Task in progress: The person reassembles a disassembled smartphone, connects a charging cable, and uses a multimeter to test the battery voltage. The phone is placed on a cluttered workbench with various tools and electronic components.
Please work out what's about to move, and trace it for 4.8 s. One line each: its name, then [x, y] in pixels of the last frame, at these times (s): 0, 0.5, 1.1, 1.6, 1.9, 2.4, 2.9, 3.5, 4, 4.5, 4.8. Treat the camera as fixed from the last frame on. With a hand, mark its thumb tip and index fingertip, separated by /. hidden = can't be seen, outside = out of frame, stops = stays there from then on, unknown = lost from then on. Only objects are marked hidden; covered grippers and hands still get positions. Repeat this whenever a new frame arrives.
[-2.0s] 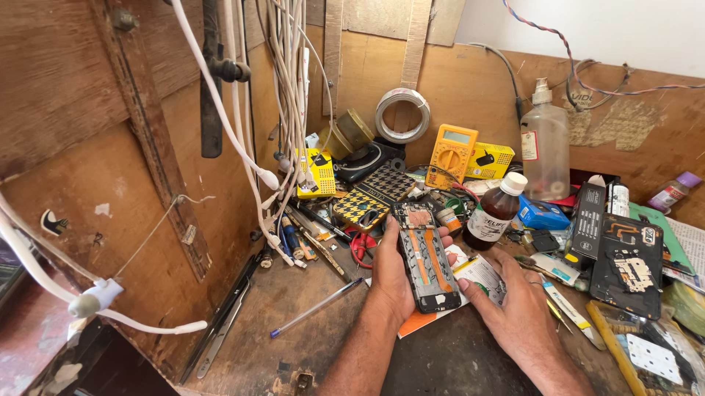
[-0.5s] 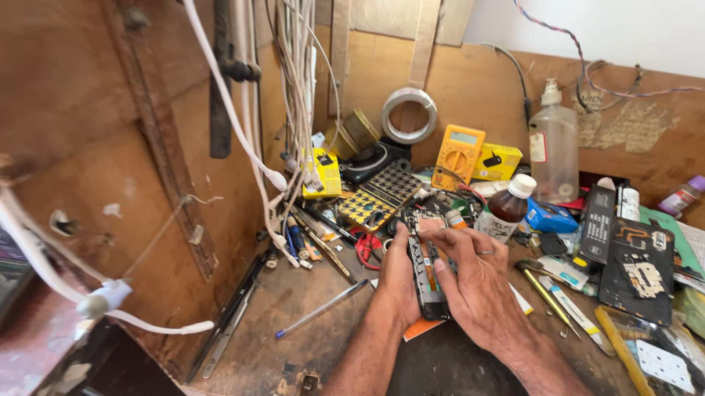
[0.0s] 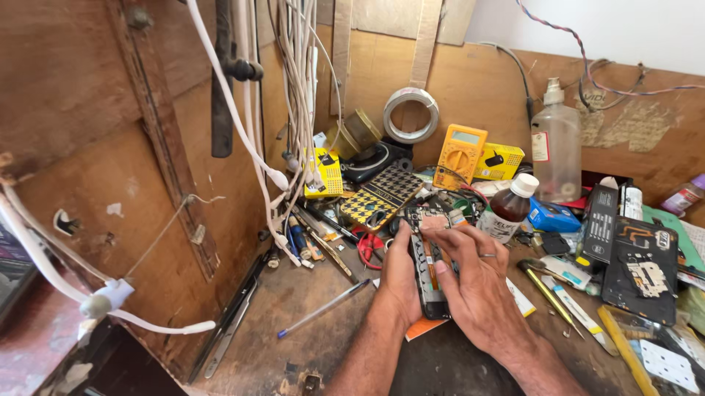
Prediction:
white phone battery with yellow edges: [489, 284] [489, 284] [495, 292] [481, 266] [443, 263] [437, 259] [435, 258] [440, 265] [439, 270] stops
left hand: [401, 222]/[435, 224] [392, 222]/[448, 223] [387, 220]/[442, 219] [394, 219]/[442, 215] [392, 221]/[437, 214] [392, 221]/[433, 213] [390, 220]/[431, 213] [438, 244]/[438, 225] [440, 252]/[434, 227] stops
right hand: [440, 267]/[436, 231] [489, 272]/[500, 244] [481, 312]/[516, 283] [476, 286]/[505, 257] [433, 282]/[458, 252] [425, 275]/[457, 246] [471, 273]/[469, 257] [467, 257]/[476, 229] [457, 261]/[462, 229] [456, 263]/[458, 232] [454, 265]/[447, 232]

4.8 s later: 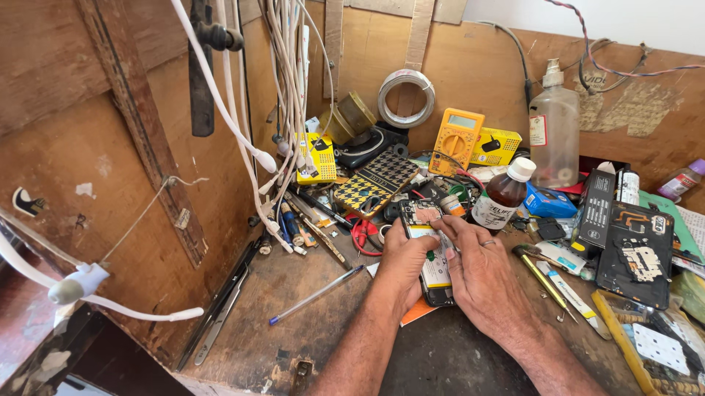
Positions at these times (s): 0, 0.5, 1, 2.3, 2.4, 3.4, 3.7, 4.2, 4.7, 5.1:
right hand: [451, 252]/[444, 218] [460, 247]/[465, 218] [457, 253]/[458, 220] [450, 253]/[446, 221] [448, 255]/[443, 223] [448, 254]/[442, 221] [447, 256]/[442, 221] [473, 238]/[474, 214] [475, 248]/[476, 224] [463, 253]/[455, 223]

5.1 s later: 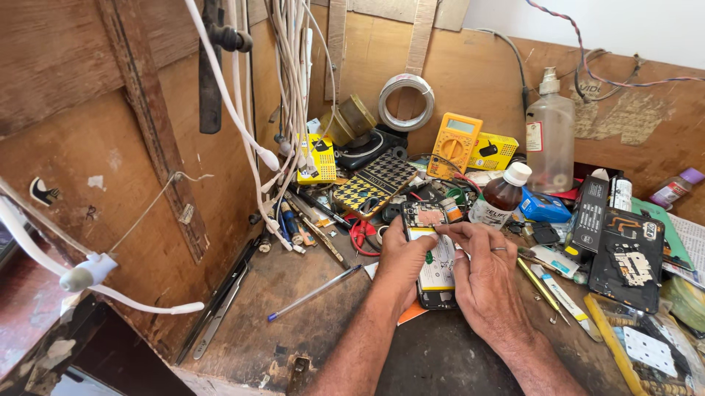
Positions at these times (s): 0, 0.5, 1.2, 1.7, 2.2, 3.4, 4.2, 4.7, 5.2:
left hand: [435, 238]/[429, 215] [435, 238]/[429, 213] [434, 242]/[429, 215] [439, 237]/[438, 217] [440, 238]/[437, 220] [441, 238]/[438, 221] [445, 234]/[444, 225] stops
right hand: [460, 255]/[453, 226] [458, 257]/[450, 225] [451, 259]/[444, 224] [466, 236]/[464, 230] [451, 230]/[451, 227] [447, 227]/[458, 227] [450, 232]/[463, 225] stops

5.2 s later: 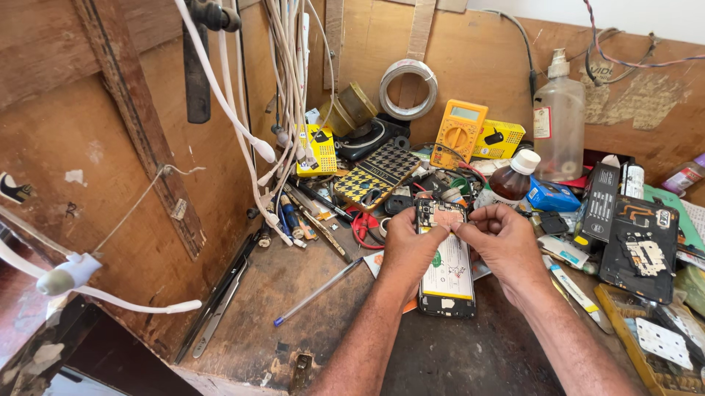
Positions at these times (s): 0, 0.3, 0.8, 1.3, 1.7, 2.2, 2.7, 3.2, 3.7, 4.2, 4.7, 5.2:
left hand: [447, 226]/[445, 218] [446, 227]/[445, 219] [450, 228]/[448, 219] [449, 229]/[448, 221] [439, 228]/[443, 218] [433, 229]/[437, 216] [433, 229]/[437, 214] [435, 230]/[440, 214] [436, 229]/[438, 213] [437, 228]/[438, 211] [433, 231]/[436, 214] [433, 230]/[434, 209]
right hand: [456, 225]/[469, 220] [456, 225]/[468, 220] [458, 229]/[470, 223] [458, 230]/[472, 224] [479, 237]/[486, 219] [461, 255]/[460, 232] [462, 257]/[457, 228] [464, 234]/[457, 225] [461, 236]/[456, 228] [440, 223]/[455, 232] [456, 221]/[467, 221] [466, 256]/[480, 249]

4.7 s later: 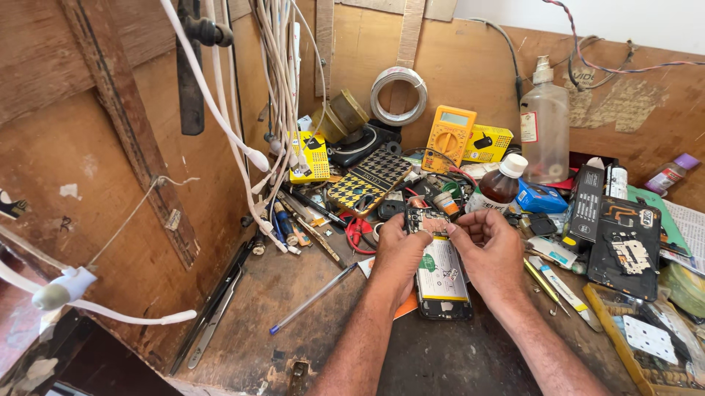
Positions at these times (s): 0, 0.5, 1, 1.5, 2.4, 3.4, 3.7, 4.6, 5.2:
opened black smartphone: [437, 264] [438, 264] [440, 258] [465, 254] [489, 273] [461, 278] [465, 291] [470, 298] [470, 298]
white phone battery with yellow edges: [441, 270] [440, 268] [441, 267] [470, 260] [493, 279] [464, 285] [469, 298] stops
orange and white card: [410, 301] [410, 301] [410, 301] [425, 278] [442, 264] [445, 291] [466, 297] stops
white charging cable: hidden hidden hidden hidden hidden outside outside outside [27, 388]
left hand: [429, 236]/[431, 219] [429, 234]/[428, 214] [421, 212]/[432, 211] [409, 263]/[414, 235] [458, 301]/[418, 276] [438, 289]/[429, 282] [437, 300]/[417, 306] [55, 247]/outside [62, 252]/outside
right hand: [451, 226]/[462, 225] [461, 259]/[475, 252] [419, 289]/[470, 249] [457, 283]/[505, 251] [473, 303]/[535, 264] [443, 297]/[493, 261] [439, 297]/[471, 261] outside outside

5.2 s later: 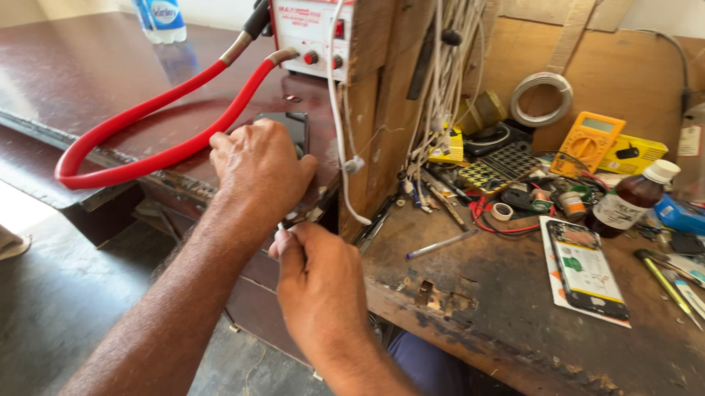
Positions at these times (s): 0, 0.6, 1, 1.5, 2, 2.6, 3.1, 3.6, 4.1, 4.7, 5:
opened black smartphone: [586, 268] [586, 268] [586, 268] [577, 274] [573, 272] [580, 245] [574, 239] [572, 238] [575, 235] [575, 235] [566, 238]
white phone battery with yellow edges: [588, 272] [588, 272] [588, 272] [578, 278] [575, 275] [578, 244] [573, 238] [572, 237] [576, 234] [576, 236] [567, 238]
white charging cable: [281, 240] [479, 345] [609, 369] [606, 301] [580, 378] [597, 358] [586, 373] [583, 373] [581, 375] [581, 375] [601, 366]
left hand: [310, 167]/[268, 148] [359, 162]/[294, 135] [576, 280]/[549, 264] [579, 281]/[535, 254] [567, 270]/[569, 254] [581, 254]/[571, 244] [580, 254]/[572, 242] [584, 258]/[578, 246] [588, 263]/[577, 244] [588, 266]/[575, 243] [576, 264]/[567, 246]
right hand: [285, 233]/[278, 245] [543, 270]/[511, 286] [680, 283]/[643, 293] [620, 292]/[608, 301] [626, 294]/[617, 300] [649, 299]/[634, 290] [609, 298]/[615, 293] [608, 294]/[614, 291] [606, 296]/[613, 293] [609, 295]/[618, 290] [652, 300]/[638, 300]

